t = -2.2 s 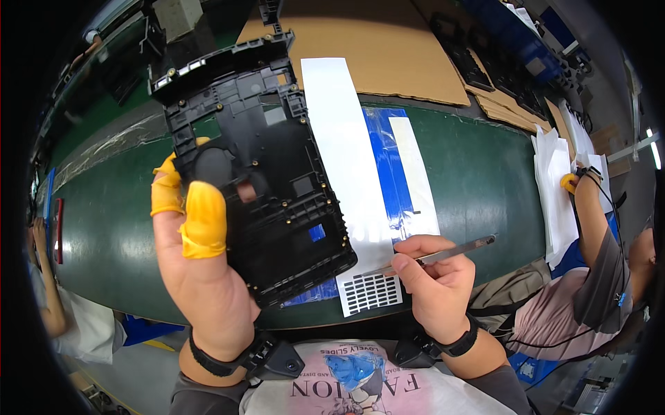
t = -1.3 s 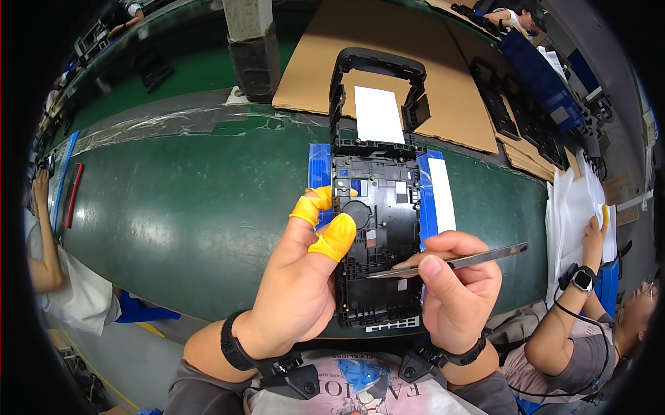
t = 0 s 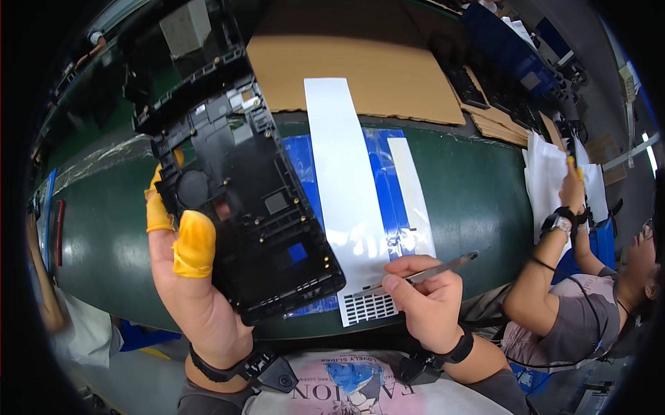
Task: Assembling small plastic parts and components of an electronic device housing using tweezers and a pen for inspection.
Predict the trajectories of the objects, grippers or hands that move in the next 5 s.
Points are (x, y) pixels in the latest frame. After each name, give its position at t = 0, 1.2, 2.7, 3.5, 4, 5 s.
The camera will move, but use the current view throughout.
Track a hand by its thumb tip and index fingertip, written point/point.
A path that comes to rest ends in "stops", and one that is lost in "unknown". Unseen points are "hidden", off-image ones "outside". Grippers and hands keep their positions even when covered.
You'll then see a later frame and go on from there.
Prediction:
metal tweezers: (421, 276) (430, 247) (505, 245) (504, 258) (449, 266) (470, 269)
black plastic housing: (234, 187) (344, 219) (150, 134) hidden hidden hidden
black plastic housing: hidden hidden (424, 86) (414, 96) (407, 88) (286, 176)
left hand: (181, 231)/(179, 172) (312, 233)/(312, 195) (126, 131)/(135, 113) (398, 102)/(379, 105) (350, 59)/(356, 53) (280, 201)/(266, 157)
right hand: (389, 283)/(389, 268) (405, 242)/(411, 219) (496, 239)/(498, 225) (490, 252)/(492, 235) (421, 271)/(421, 250) (460, 271)/(459, 250)

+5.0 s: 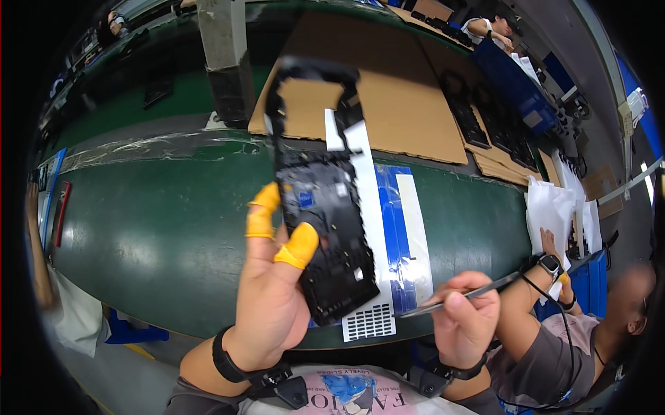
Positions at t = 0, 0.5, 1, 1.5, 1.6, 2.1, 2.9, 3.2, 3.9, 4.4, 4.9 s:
metal tweezers: (462, 297) (421, 275) (418, 276) (461, 293) (446, 304) (421, 300) (431, 253) (417, 253) (413, 257) (489, 294) (492, 287)
black plastic housing: (324, 213) (337, 227) (335, 226) (333, 210) (328, 199) (300, 215) (335, 244) (332, 232) (328, 235) (174, 175) hidden
left hand: (304, 228)/(291, 185) (316, 235)/(314, 197) (314, 235)/(310, 198) (325, 288)/(264, 181) (317, 283)/(250, 174) (226, 231)/(225, 178) (305, 237)/(310, 199) (312, 241)/(309, 195) (307, 243)/(300, 197) (155, 184)/(160, 158) (177, 135)/(178, 125)
right hand: (453, 299)/(453, 280) (398, 276)/(400, 254) (391, 278)/(391, 256) (462, 295)/(466, 266) (430, 304)/(432, 284) (399, 304)/(398, 290) (413, 255)/(414, 229) (397, 257)/(397, 233) (392, 253)/(394, 233) (485, 291)/(487, 274) (481, 287)/(482, 275)

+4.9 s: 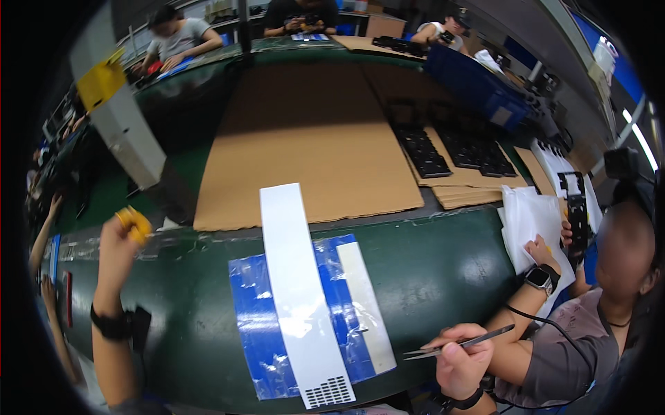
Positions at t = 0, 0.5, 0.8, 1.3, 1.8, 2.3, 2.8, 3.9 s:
metal tweezers: (462, 344) (449, 331) (449, 322) (396, 361) (363, 285) (328, 200) hidden (430, 78)
black plastic housing: (421, 147) (430, 149) (381, 191) (225, 330) (224, 353) stops
white backing strip with black stickers: (298, 299) (298, 299) (298, 299) (298, 299) (298, 299) (314, 314) outside (337, 232)
left hand: (147, 236)/(147, 226) (421, 139)/(408, 137) (364, 157)/(373, 145) (160, 349)/(173, 314) (240, 352)/(221, 306) (286, 382)/(287, 332) outside/(316, 366) (326, 370)/(317, 343)
right hand: (448, 347)/(451, 332) (425, 331)/(429, 317) (440, 322)/(436, 310) (374, 363)/(375, 351) (345, 301)/(343, 285) (315, 251)/(308, 228) (561, 408)/(579, 370) (388, 102)/(374, 97)

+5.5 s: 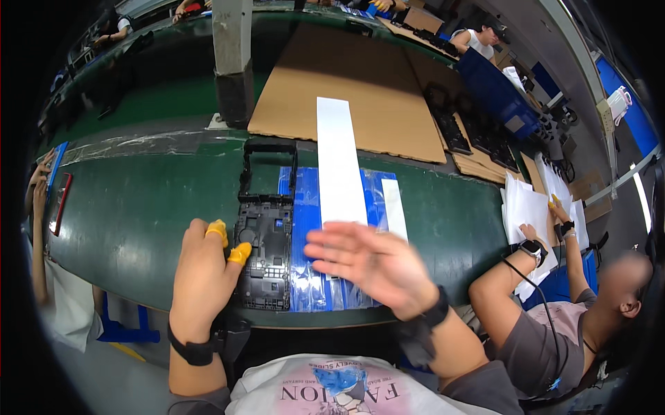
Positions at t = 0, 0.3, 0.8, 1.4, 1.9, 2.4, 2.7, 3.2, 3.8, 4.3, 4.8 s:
metal tweezers: hidden (447, 276) (413, 242) (411, 244) (410, 243) (421, 238) (394, 233) (390, 231) (408, 250) (401, 249) (419, 233)
black plastic housing: (264, 237) (240, 225) (312, 176) (289, 154) (287, 153) (322, 193) (325, 192) (321, 189) (283, 158) (279, 161) (312, 200)
left hand: (234, 253)/(220, 240) (202, 241)/(192, 220) (283, 180)/(256, 148) (222, 168)/(235, 135) (236, 178)/(238, 135) (298, 188)/(299, 167) (304, 194)/(298, 169) (297, 192)/(292, 169) (172, 203)/(216, 153) (209, 179)/(218, 142) (289, 186)/(290, 159)
right hand: (368, 223)/(336, 224) (491, 222)/(424, 268) (386, 240)/(380, 230) (389, 240)/(385, 235) (391, 239)/(389, 233) (408, 236)/(403, 222) (377, 232)/(378, 212) (372, 231)/(374, 210) (386, 250)/(390, 233) (382, 248)/(383, 237) (409, 230)/(410, 203)

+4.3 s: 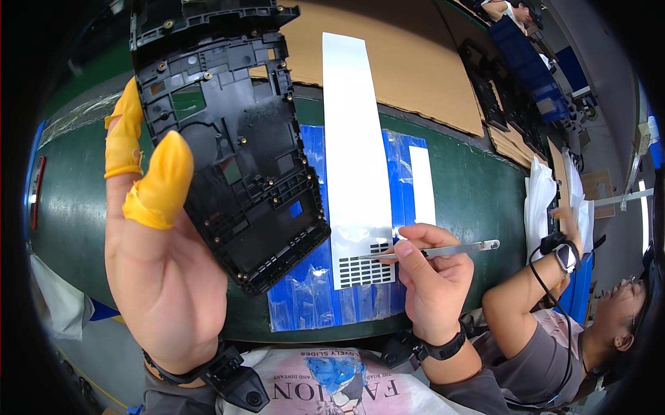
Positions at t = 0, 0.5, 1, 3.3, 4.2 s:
metal tweezers: (428, 252) (484, 275) (436, 243) (490, 282) (447, 237)
black plastic housing: (229, 140) (311, 194) (337, 200) hidden hidden
black plastic housing: (516, 107) (516, 107) (516, 107) (483, 100) (262, 157)
left hand: (128, 172)/(154, 98) (268, 175)/(277, 116) (299, 205)/(295, 135) (486, 85)/(469, 80) (177, 148)/(207, 110)
right hand: (404, 248)/(405, 231) (473, 270)/(477, 219) (416, 238)/(424, 196) (473, 278)/(474, 268) (423, 232)/(422, 223)

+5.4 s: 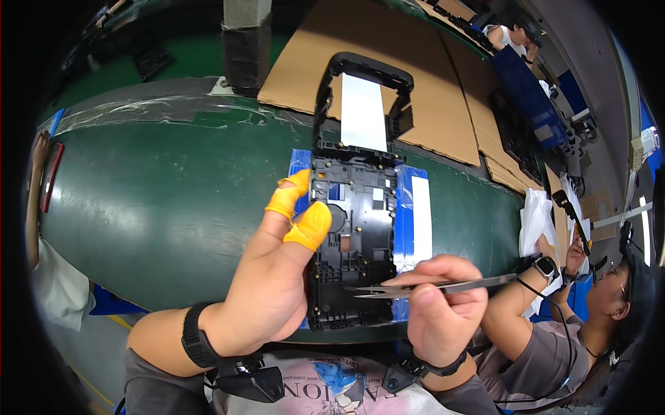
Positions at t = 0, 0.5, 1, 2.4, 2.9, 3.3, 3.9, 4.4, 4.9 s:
metal tweezers: (436, 288) (426, 276) (461, 277) (433, 268) (428, 257) (423, 258) (517, 297) (514, 305) (502, 295)
black plastic housing: (353, 218) (355, 212) (353, 201) (353, 226) (352, 220) (349, 220) (155, 123) hidden hidden
left hand: (320, 210)/(322, 172) (323, 213)/(321, 170) (333, 288)/(286, 157) (323, 214)/(326, 169) (323, 216)/(324, 170) (318, 218)/(315, 172) (134, 108)/(153, 94) (191, 97)/(203, 76) (503, 126)/(496, 116)
right hand: (418, 291)/(425, 266) (401, 279)/(407, 252) (439, 275)/(443, 252) (422, 260)/(423, 237) (415, 247)/(417, 227) (405, 257)/(410, 230) (514, 289)/(515, 277) (507, 294)/(510, 288) (489, 281)/(495, 275)

